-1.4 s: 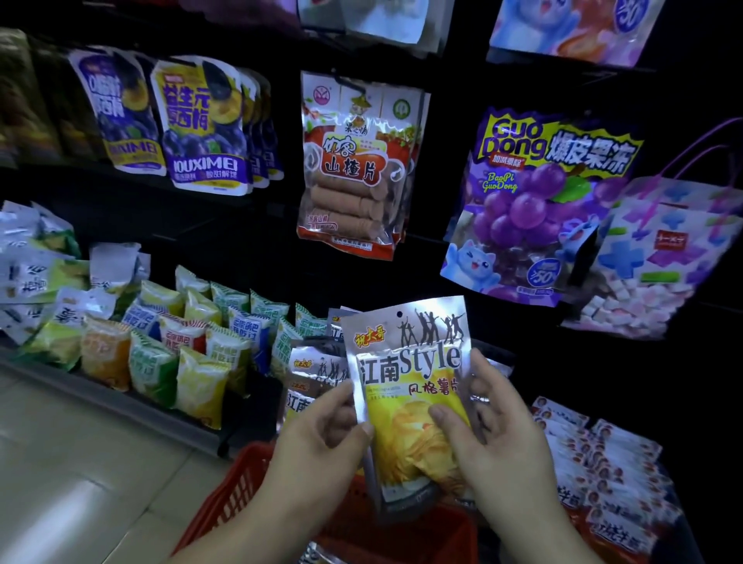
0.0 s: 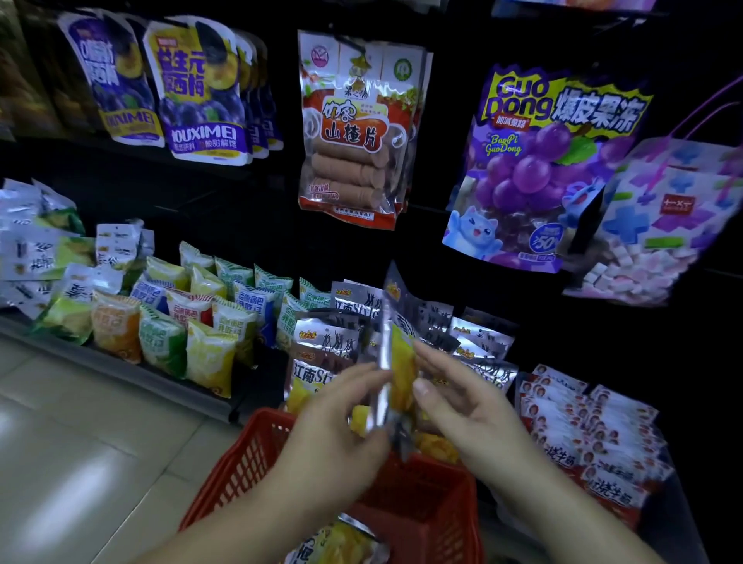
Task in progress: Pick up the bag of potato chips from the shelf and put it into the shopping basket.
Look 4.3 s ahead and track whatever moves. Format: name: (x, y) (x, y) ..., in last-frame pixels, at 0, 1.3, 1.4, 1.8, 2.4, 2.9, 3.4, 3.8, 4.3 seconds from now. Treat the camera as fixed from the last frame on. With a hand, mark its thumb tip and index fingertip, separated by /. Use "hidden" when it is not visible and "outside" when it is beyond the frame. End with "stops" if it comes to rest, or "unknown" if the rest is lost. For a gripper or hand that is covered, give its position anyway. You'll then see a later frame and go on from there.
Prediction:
silver and yellow potato chip bag: (397, 366) (400, 419) (397, 427) (410, 414) (430, 370) (419, 350) (429, 386) (421, 392) (454, 398)
left hand: (393, 421)/(406, 372) (366, 378)/(369, 318) (370, 382)/(375, 313) (364, 387)/(349, 332) (403, 410)/(384, 380) (377, 394)/(376, 347) (430, 461)/(468, 464) (392, 390)/(379, 368) (423, 385)/(432, 373)
right hand: (415, 387)/(413, 338) (413, 418)/(399, 377) (406, 429)/(399, 369) (409, 402)/(438, 330) (427, 390)/(440, 353) (435, 424)/(439, 350) (433, 396)/(430, 354) (453, 427)/(432, 368) (489, 374)/(514, 360)

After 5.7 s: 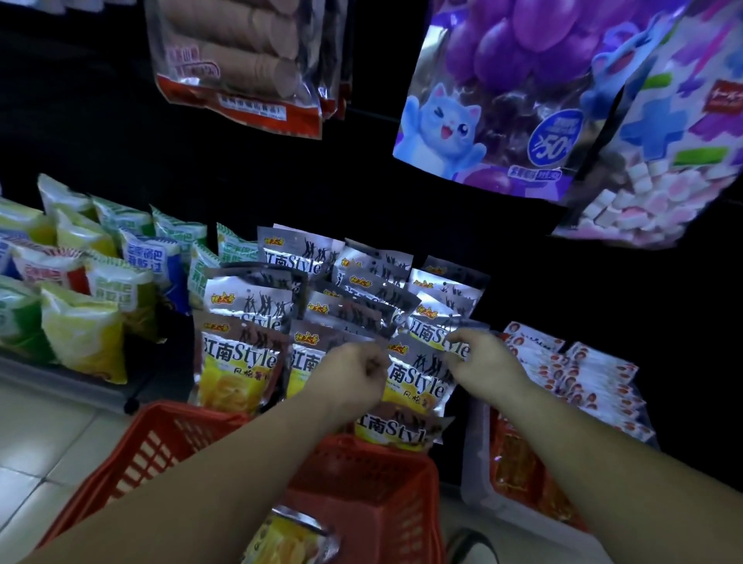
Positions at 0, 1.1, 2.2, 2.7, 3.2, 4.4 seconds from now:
silver and yellow potato chip bag: (416, 378) (405, 383) (355, 399) (367, 381) (377, 371) (334, 320)
left hand: (379, 368)/(390, 372) (354, 384)/(342, 326) (280, 351)/(256, 297) (257, 336)/(231, 256) (289, 375)/(280, 300) (301, 412)/(265, 278)
right hand: (443, 351)/(444, 337) (467, 301)/(479, 287) (373, 395)/(372, 320) (377, 385)/(404, 285) (393, 363)/(427, 285) (360, 438)/(365, 325)

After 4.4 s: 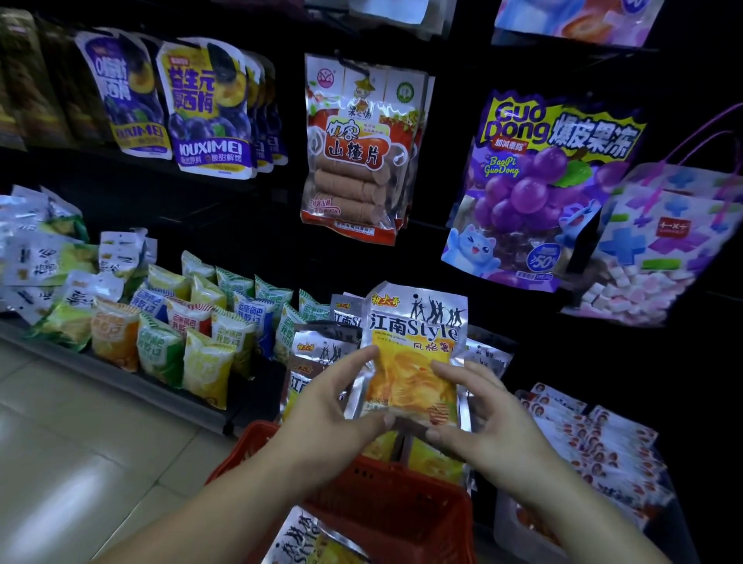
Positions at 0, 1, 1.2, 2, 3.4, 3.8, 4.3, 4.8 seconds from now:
silver and yellow potato chip bag: (412, 361) (424, 399) (437, 402) (432, 413) (415, 385) (432, 359) (430, 362) (438, 401)
left hand: (395, 408)/(379, 336) (444, 457)/(452, 394) (429, 405)/(426, 400) (406, 388)/(395, 372) (398, 392)/(384, 334) (398, 418)/(393, 345) (409, 404)/(413, 360) (405, 417)/(417, 369)
right hand: (424, 431)/(428, 365) (437, 382)/(428, 354) (432, 386)/(447, 334) (461, 383)/(471, 375) (433, 397)/(451, 351) (441, 414)/(461, 339) (441, 422)/(436, 370) (456, 388)/(483, 341)

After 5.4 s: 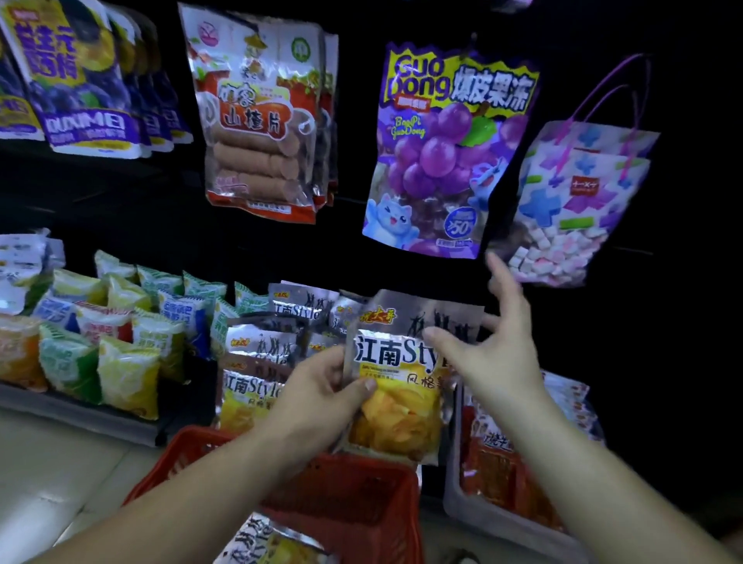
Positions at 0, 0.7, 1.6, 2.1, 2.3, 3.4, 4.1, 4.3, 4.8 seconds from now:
silver and yellow potato chip bag: (404, 378) (447, 360) (392, 412) hidden hidden (389, 443) stops
silver and yellow potato chip bag: hidden (404, 373) (404, 373) (403, 401) (406, 402) (398, 386) (327, 409) (333, 394) (329, 423)
left hand: (374, 380)/(362, 391) (381, 401)/(389, 367) (368, 394)/(371, 376) (381, 412)/(384, 419) (390, 410)/(388, 414) (370, 388)/(359, 379) (273, 356)/(274, 330) (251, 346)/(260, 319) (248, 355)/(249, 323)
right hand: (427, 331)/(475, 261) (451, 357)/(451, 355) (382, 394)/(379, 417) (412, 383)/(418, 374) (414, 398)/(420, 379) (420, 370)/(414, 366) (333, 382)/(345, 363) (335, 377)/(336, 354) (314, 388)/(316, 365)

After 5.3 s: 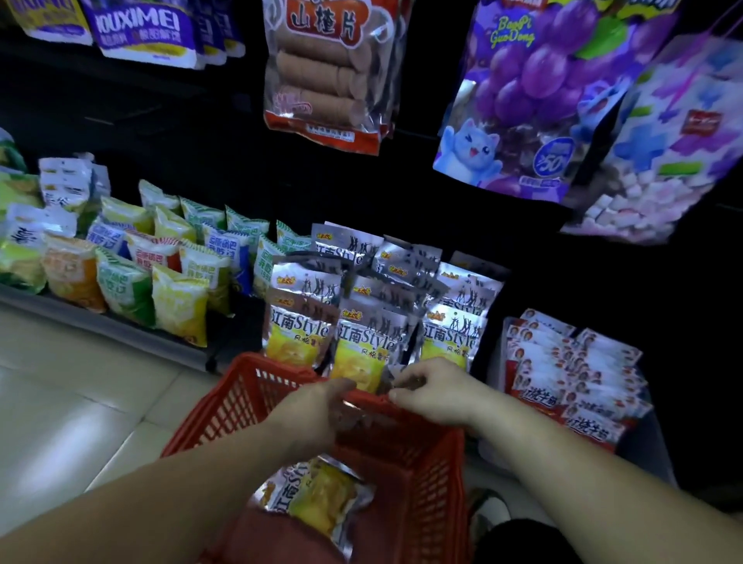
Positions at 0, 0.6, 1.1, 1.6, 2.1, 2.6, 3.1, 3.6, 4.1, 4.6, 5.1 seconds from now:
silver and yellow potato chip bag: (346, 416) (334, 430) stops
silver and yellow potato chip bag: (448, 341) (448, 333) (447, 330) (456, 337) (439, 316) (433, 312) (427, 287) (423, 245) (403, 250) (399, 259) (398, 309)
left hand: (337, 416)/(363, 384) (431, 322)/(438, 320) (416, 322)/(428, 325) (411, 377)/(416, 377) (433, 298)/(394, 289) (398, 305)/(388, 240) (393, 292)/(366, 241) (396, 323)/(390, 248) (362, 289)/(361, 243) (427, 366)/(457, 368) (382, 301)/(382, 256)
right hand: (388, 391)/(392, 392) (449, 324)/(456, 313) (461, 324)/(464, 324) (465, 326)/(470, 331) (487, 272)/(529, 246) (437, 309)/(448, 267) (433, 294)/(492, 239) (423, 324)/(447, 264) (437, 357)/(428, 275) (420, 301)/(419, 251) (408, 317)/(412, 273)

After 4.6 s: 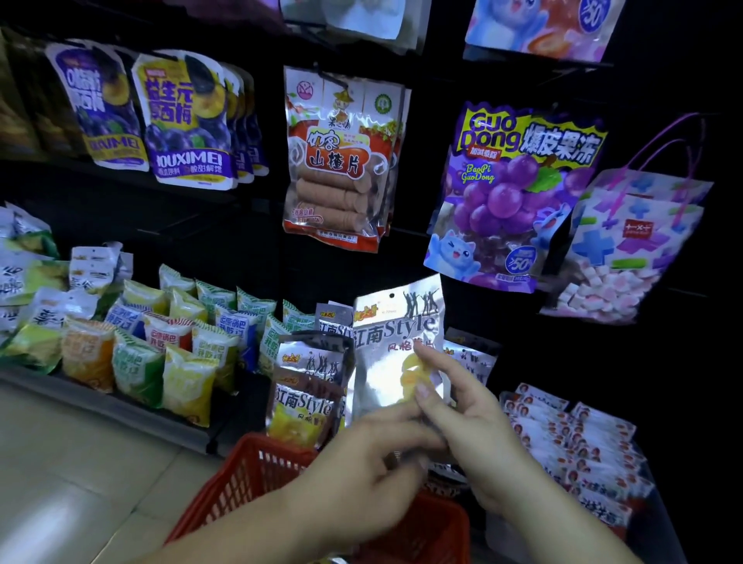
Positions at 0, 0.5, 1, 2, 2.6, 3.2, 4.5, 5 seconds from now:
silver and yellow potato chip bag: (397, 361) (399, 401) (408, 403) (407, 380) (458, 380) (443, 428) (441, 434) hidden
silver and yellow potato chip bag: (467, 363) (467, 363) (467, 363) (467, 363) (467, 363) (467, 363) (465, 365) (464, 378)
left hand: (424, 449)/(451, 450) (383, 387)/(383, 348) (360, 368)/(353, 336) (412, 399)/(403, 359) (401, 389)/(410, 388) (416, 413)/(419, 418) (423, 388)/(431, 391) (445, 368)/(442, 349)
right hand: (416, 387)/(413, 345) (406, 401)/(408, 362) (424, 387)/(426, 355) (414, 403)/(407, 357) (474, 379)/(489, 354) (457, 420)/(457, 423) (487, 382)/(493, 371) (487, 380)/(486, 357)

